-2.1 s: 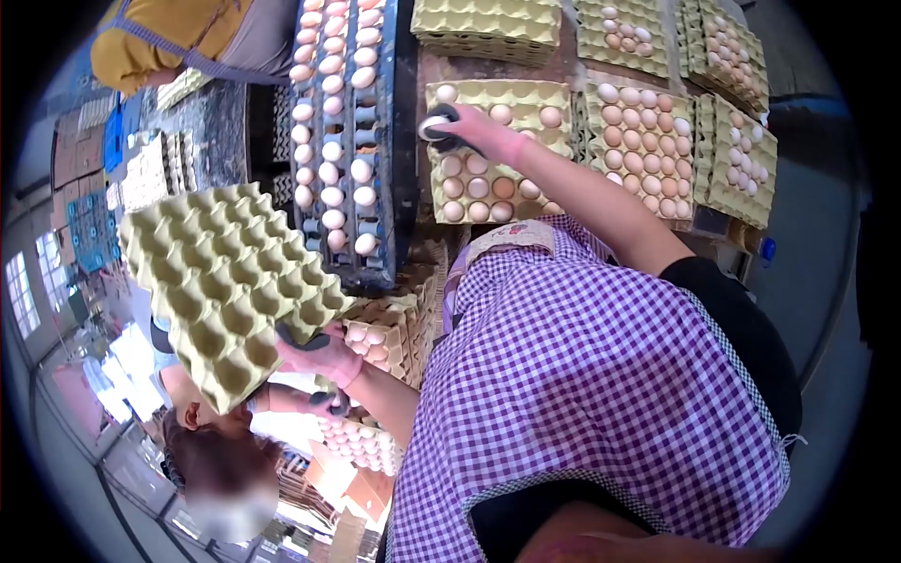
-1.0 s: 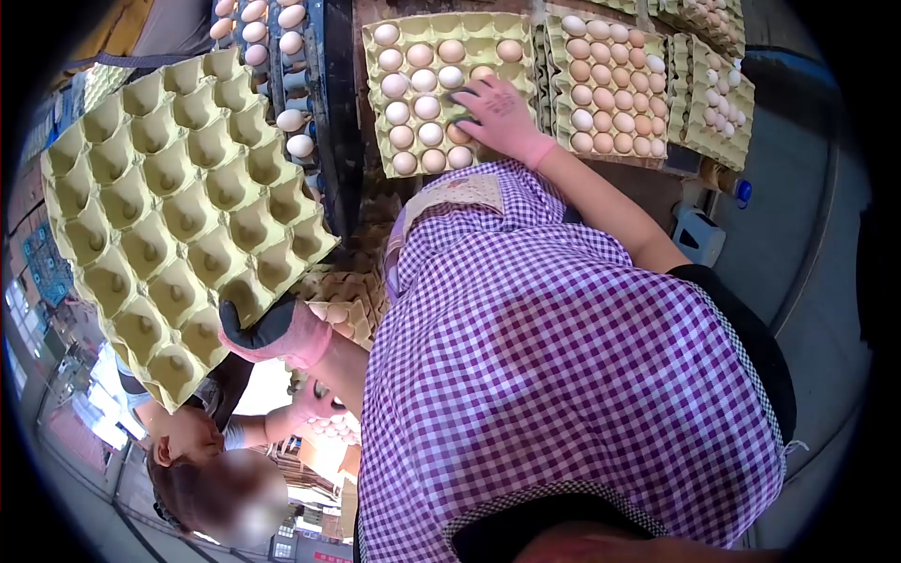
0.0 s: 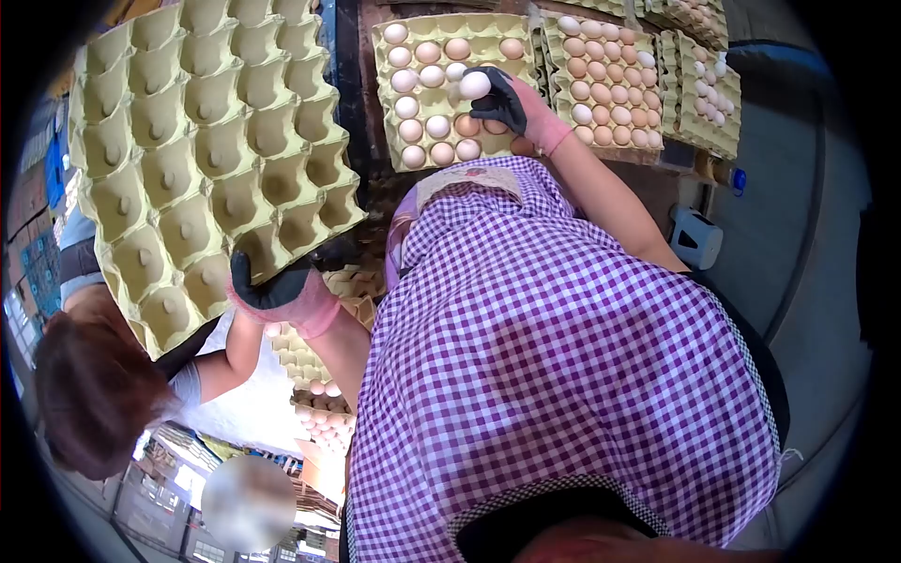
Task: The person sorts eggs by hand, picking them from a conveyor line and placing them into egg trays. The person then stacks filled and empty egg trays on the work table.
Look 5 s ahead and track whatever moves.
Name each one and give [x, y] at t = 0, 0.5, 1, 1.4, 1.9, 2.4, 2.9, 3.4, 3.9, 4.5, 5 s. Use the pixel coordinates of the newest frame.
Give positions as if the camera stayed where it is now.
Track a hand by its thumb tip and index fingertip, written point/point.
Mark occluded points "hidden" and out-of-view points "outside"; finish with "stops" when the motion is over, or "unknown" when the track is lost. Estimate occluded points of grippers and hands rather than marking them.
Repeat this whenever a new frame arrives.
green pulp egg tray: [211, 162] [214, 156] [225, 121] [281, 87] [459, 28] [452, 44] [514, 35] [583, 111] stops
white egg: [396, 32] [396, 32] [396, 32] [396, 32] [396, 32] [396, 32] [396, 32] [396, 32] [396, 32] [336, 86] [376, 91]
white egg: [474, 86] [478, 83] [625, 21] outside hidden hidden hidden hidden hidden hidden hidden
left hand: [291, 222]/[240, 254] [291, 220]/[233, 258] [298, 193]/[243, 216] [335, 173]/[281, 181] [394, 75]/[380, 72] [422, 102]/[397, 109] [456, 116]/[420, 107] [373, 122]/[360, 105] [355, 117]/[348, 102] [370, 167]/[362, 138] [401, 106]/[387, 106]
right hand: [489, 73]/[470, 76] [482, 96]/[469, 83] [616, 23]/[632, 12] [623, 12]/[628, 0] [545, 41]/[566, 11] [526, 48]/[545, 19] [563, 48]/[587, 28] [405, 72]/[391, 49] [386, 100]/[386, 84] [368, 73]/[358, 56] [400, 65]/[399, 66]

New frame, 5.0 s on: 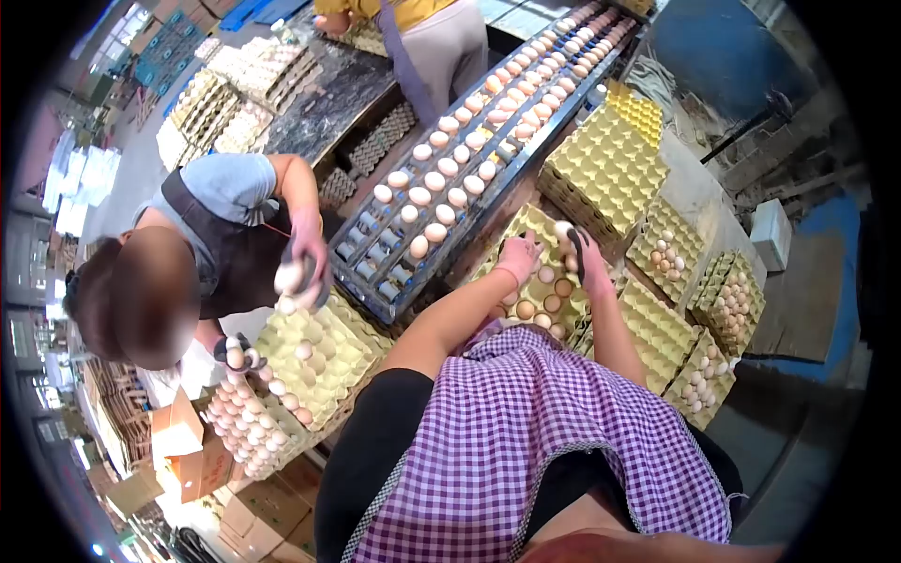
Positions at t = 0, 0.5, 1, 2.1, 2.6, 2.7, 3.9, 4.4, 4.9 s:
white egg: [563, 229] [588, 279] [501, 134] hidden hidden hidden hidden hidden hidden
white egg: hidden hidden [540, 266] [540, 266] [540, 266] [540, 266] [540, 266] [540, 266] [524, 250]
left hand: [541, 249]/[533, 242] [524, 261]/[525, 252] [488, 255]/[489, 246] [484, 115]/[491, 118] [505, 115]/[495, 103] [530, 102]/[524, 86] [478, 268]/[474, 258] [427, 246]/[402, 229] [483, 252]/[487, 235]
right hand: [572, 229]/[566, 229] [591, 278]/[580, 275] [512, 160]/[514, 139] [489, 72]/[491, 68] [495, 84]/[488, 77] [519, 87]/[509, 78] [576, 254]/[567, 249] [565, 274]/[570, 260] [527, 251]/[533, 236]

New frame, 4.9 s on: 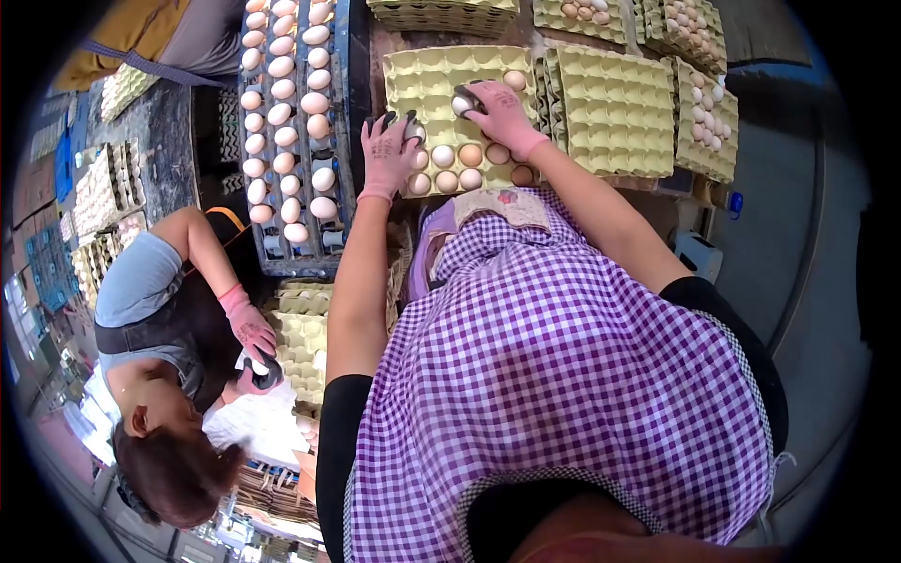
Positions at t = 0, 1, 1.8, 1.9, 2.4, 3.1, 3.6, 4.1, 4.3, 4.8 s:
white egg: [463, 104] [683, 147] hidden hidden hidden hidden hidden hidden hidden hidden
left hand: [417, 140]/[409, 118] [440, 143]/[419, 123] [434, 151]/[420, 130] [422, 155]/[409, 136] [432, 136]/[434, 112] [438, 179]/[433, 158] [478, 168]/[474, 165] [397, 166]/[371, 156] [401, 165]/[366, 146] [378, 165]/[340, 151]
right hand: [467, 111]/[464, 90] [708, 139]/[704, 140] [706, 150]/[712, 153] [671, 134]/[677, 127] [474, 147]/[469, 115] [511, 153]/[505, 130] [506, 177]/[502, 157] [429, 148]/[418, 114] [442, 118]/[429, 88] [435, 162]/[420, 140]

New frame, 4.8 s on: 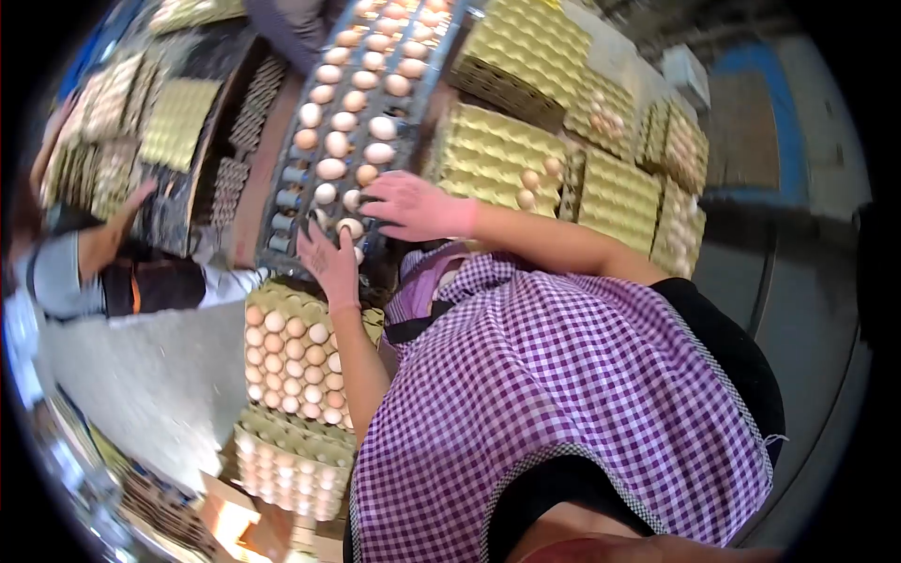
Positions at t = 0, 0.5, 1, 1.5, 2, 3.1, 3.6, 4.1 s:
brown egg: [552, 166] [463, 118] [481, 136] [513, 155] [557, 113] [586, 118] stops
brown egg: [531, 179] [531, 179] [425, 141] [491, 157] [535, 118] [570, 117] stops
pale egg: hidden [446, 165] [446, 165] [446, 165] [446, 165] [465, 182] [653, 137] hidden
left hand: [347, 232]/[314, 221] [438, 170]/[430, 146] [403, 139]/[408, 130] [443, 160]/[450, 159] [413, 213]/[406, 204] [425, 206]/[421, 195] [449, 218]/[452, 198] [446, 213]/[441, 197]
right hand: [388, 225]/[371, 205] [471, 127]/[471, 105] [494, 125]/[469, 127] [487, 164]/[486, 141] [542, 107]/[554, 87] [465, 189]/[463, 173] [648, 137]/[653, 133] [687, 114]/[685, 95]

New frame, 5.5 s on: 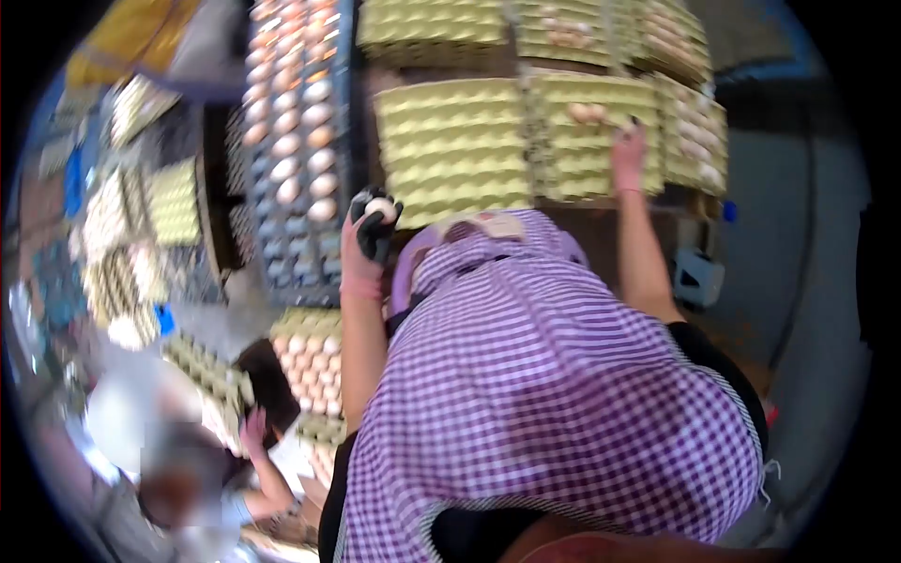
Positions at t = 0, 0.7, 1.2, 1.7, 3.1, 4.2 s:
green pulp egg tray: [453, 149] [454, 153] [500, 126] outside [394, 6] [394, 6]
left hand: [377, 218]/[375, 195] [401, 204]/[376, 188] [440, 186]/[402, 155] [392, 214]/[377, 200] [397, 216]/[368, 208] [452, 288]/[422, 285]
right hand: [612, 128]/[618, 119] [482, 212]/[471, 173] [517, 217]/[534, 158] [527, 45]/[536, 4] [500, 186]/[498, 161] [691, 16]/[685, 7]

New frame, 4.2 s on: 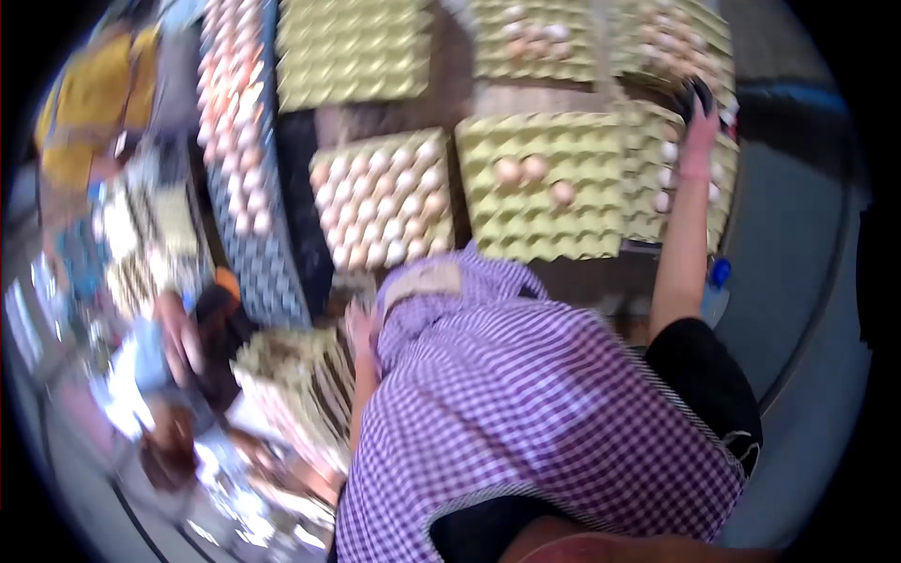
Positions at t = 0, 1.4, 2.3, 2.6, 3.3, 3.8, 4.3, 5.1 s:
stack of filled egg trays: [289, 394] [289, 394] [293, 278] [316, 261] [327, 248] [308, 255] [317, 316] [458, 211]
left hand: [376, 305]/[351, 296] [394, 357]/[400, 354] [304, 342]/[307, 318] [335, 326]/[336, 306] [330, 315]/[328, 302] [327, 321]/[328, 304] [330, 393]/[331, 371] [330, 241]/[361, 230]
right hand: [692, 91]/[691, 78] [331, 316]/[307, 307] [216, 249]/[221, 232] [270, 227]/[284, 214] [295, 193]/[308, 185] [278, 204]/[291, 194] [302, 229]/[315, 216] [494, 170]/[502, 170]

